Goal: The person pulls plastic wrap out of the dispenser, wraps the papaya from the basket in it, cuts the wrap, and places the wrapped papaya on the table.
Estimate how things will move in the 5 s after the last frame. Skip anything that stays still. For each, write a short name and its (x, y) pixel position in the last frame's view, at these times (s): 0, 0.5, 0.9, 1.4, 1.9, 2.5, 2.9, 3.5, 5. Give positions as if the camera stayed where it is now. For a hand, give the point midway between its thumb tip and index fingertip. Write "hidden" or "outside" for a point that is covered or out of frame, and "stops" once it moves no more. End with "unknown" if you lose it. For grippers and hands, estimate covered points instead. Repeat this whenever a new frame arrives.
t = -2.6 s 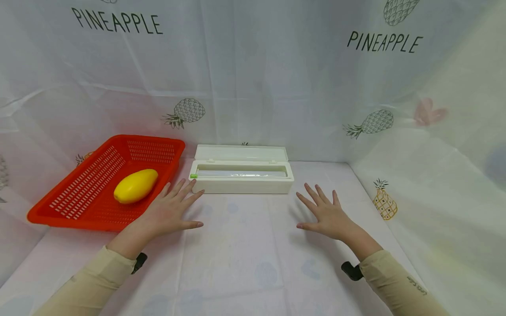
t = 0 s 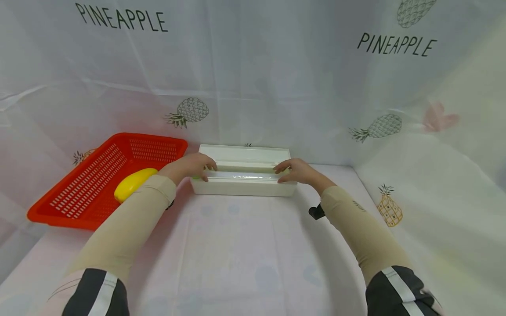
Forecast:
left hand: (211, 177) (210, 177) (210, 177) (209, 177) (208, 177) (208, 169) (209, 164) (209, 163) (206, 167)

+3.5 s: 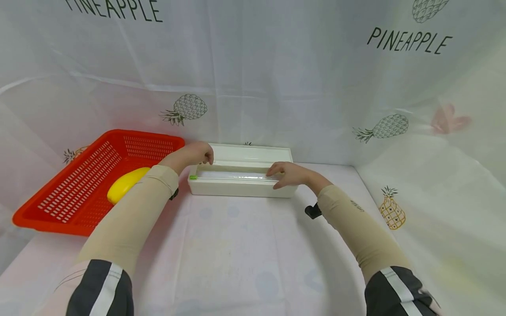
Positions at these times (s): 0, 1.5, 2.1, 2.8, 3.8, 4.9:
clear plastic wrap sheet: (240, 175) (242, 174) (243, 174) (243, 173) (245, 166) (246, 155)
left hand: (207, 163) (204, 167) (205, 167) (203, 162) (206, 157) (207, 139)
right hand: (271, 184) (279, 172) (282, 172) (287, 170) (285, 160) (292, 143)

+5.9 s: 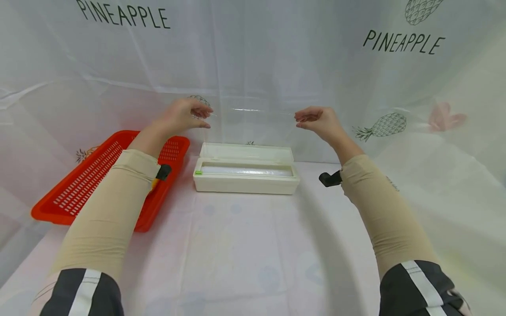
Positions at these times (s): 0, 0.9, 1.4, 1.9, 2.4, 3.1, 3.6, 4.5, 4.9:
clear plastic wrap sheet: (251, 140) (252, 134) (252, 130) (257, 145) (255, 165) (249, 193) (247, 217) (244, 232) (244, 233)
left hand: (209, 119) (207, 103) (206, 97) (201, 128) (190, 159) (185, 220) (183, 258) (184, 291) (186, 292)
right hand: (299, 119) (307, 105) (313, 99) (326, 125) (332, 157) (338, 202) (329, 240) (309, 272) (303, 275)

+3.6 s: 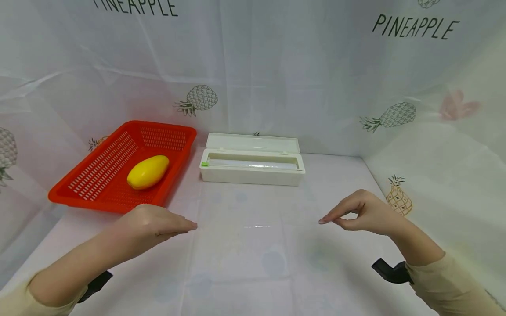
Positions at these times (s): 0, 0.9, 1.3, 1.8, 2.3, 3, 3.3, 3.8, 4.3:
clear plastic wrap sheet: (253, 202) (250, 218) (249, 220) stops
left hand: (191, 237) (191, 272) (193, 274) (194, 271) (190, 282) (180, 223) (162, 186) (153, 170) (153, 175)
right hand: (334, 226) (314, 258) (308, 262) (303, 269) (305, 273) (298, 234) (290, 217) (276, 206) (272, 210)

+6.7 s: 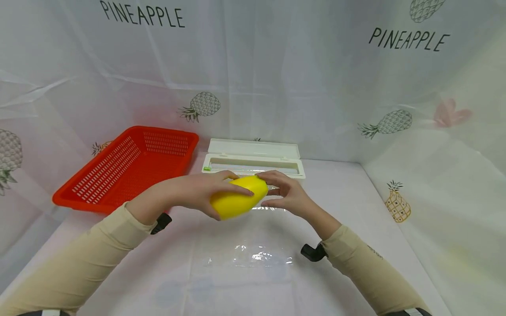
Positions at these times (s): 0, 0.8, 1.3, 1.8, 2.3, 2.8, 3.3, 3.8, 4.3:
yellow papaya: (239, 197) (246, 200) (250, 203) (252, 210) (251, 212) (253, 216) stops
left hand: (236, 210) (234, 203) (239, 203) (240, 210) (239, 212) (232, 212) (225, 220) (214, 258) (205, 271)
right hand: (261, 192) (269, 200) (271, 206) (269, 213) (268, 216) (276, 216) (284, 223) (294, 256) (296, 267)

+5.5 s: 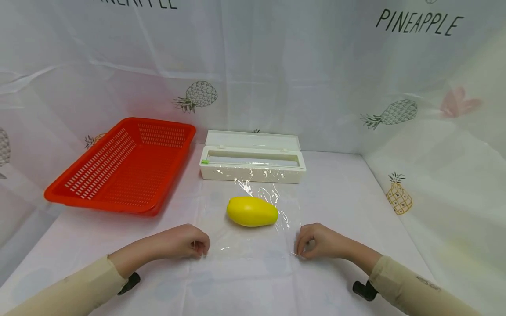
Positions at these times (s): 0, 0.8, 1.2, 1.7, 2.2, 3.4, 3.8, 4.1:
yellow papaya: (252, 212) (252, 212) (252, 207) (251, 202) (251, 199) stops
clear plastic wrap sheet: (251, 227) (251, 213) (252, 202) (253, 195) (253, 193) stops
left hand: (199, 259) (197, 236) (198, 218) (203, 197) (209, 185) (216, 184) (218, 189) (220, 197)
right hand: (302, 260) (306, 243) (307, 229) (305, 209) (301, 198) (295, 192) (292, 198) (290, 205)

